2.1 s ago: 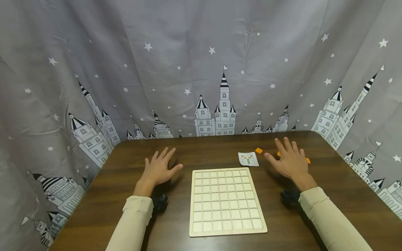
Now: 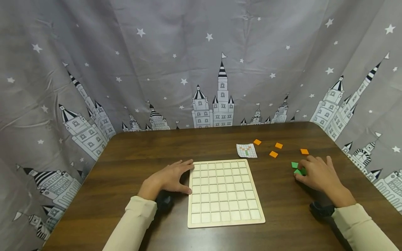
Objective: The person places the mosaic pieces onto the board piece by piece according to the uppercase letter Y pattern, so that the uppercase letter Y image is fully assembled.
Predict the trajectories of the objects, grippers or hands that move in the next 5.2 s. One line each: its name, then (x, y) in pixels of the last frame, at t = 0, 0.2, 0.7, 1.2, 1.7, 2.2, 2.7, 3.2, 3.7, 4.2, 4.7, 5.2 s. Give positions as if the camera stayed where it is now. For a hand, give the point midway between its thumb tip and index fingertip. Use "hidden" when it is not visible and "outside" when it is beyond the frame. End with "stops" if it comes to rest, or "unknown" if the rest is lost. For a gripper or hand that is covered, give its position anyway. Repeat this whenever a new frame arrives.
green square tile: (298, 172) (297, 172) (296, 172) (297, 172) (297, 171) (297, 171) (255, 173) (224, 197) stops
right hand: (288, 173) (287, 172) (287, 172) (288, 173) (288, 172) (286, 171) (246, 173) (216, 196) (214, 198) (216, 192) (268, 153) (283, 161)

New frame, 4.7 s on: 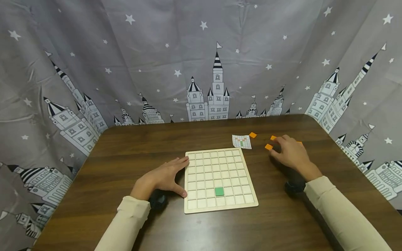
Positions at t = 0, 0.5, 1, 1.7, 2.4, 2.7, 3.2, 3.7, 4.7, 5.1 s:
green square tile: (287, 155) (287, 155) (284, 156) (283, 156) (238, 166) (221, 179) (218, 182) stops
right hand: (264, 147) (278, 155) (273, 155) (273, 156) (229, 167) (213, 179) (210, 182) (210, 182) (209, 183) (210, 175)

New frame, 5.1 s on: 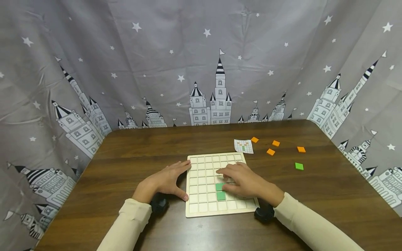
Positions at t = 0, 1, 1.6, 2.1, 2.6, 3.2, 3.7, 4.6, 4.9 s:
lime green square tile: (299, 166) (299, 166) (298, 166) (286, 162) (250, 162) (220, 174) (218, 178) stops
right hand: (212, 179) (288, 164) (289, 166) (276, 162) (241, 163) (211, 175) (208, 179) (210, 173) (237, 152)

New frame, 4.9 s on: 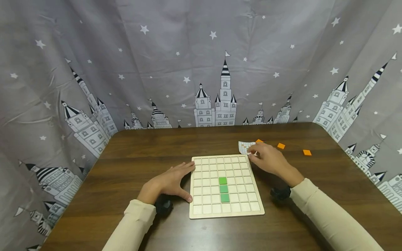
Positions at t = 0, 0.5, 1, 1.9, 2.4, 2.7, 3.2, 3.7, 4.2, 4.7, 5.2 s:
orange square tile: (275, 154) (275, 155) (275, 155) (231, 151) (208, 166) stops
right hand: (241, 154) (265, 154) (267, 155) (223, 153) (199, 166) (198, 168) (196, 168) (196, 168) (196, 167) (228, 146) (253, 141)

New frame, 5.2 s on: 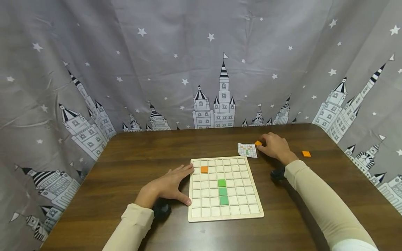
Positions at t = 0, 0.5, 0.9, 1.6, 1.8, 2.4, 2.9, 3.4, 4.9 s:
orange square tile: (258, 143) (258, 143) (258, 144) (234, 148) (221, 162) (212, 176) stops
orange square tile: (280, 147) (280, 147) (280, 147) (280, 147) (280, 147) (280, 147) (280, 147) hidden (270, 141)
right hand: (252, 142) (250, 143) (251, 144) (227, 150) (213, 163) (205, 177) (204, 177) (235, 143) (262, 143)

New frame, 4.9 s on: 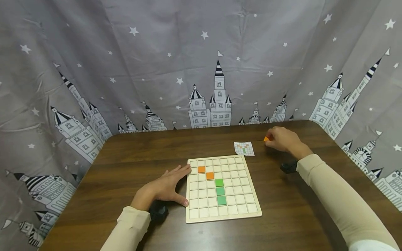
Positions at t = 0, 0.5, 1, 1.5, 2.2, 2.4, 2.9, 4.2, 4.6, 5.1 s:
orange square tile: (267, 139) (237, 156) (227, 175) stops
orange square tile: (303, 151) (303, 151) (303, 151) (303, 151) (303, 151) (303, 151) hidden (283, 146) (246, 156) (233, 164)
right hand: (259, 142) (231, 159) (220, 175) (217, 175) (222, 167) (235, 154) (278, 144) (275, 148) (238, 159) (224, 167)

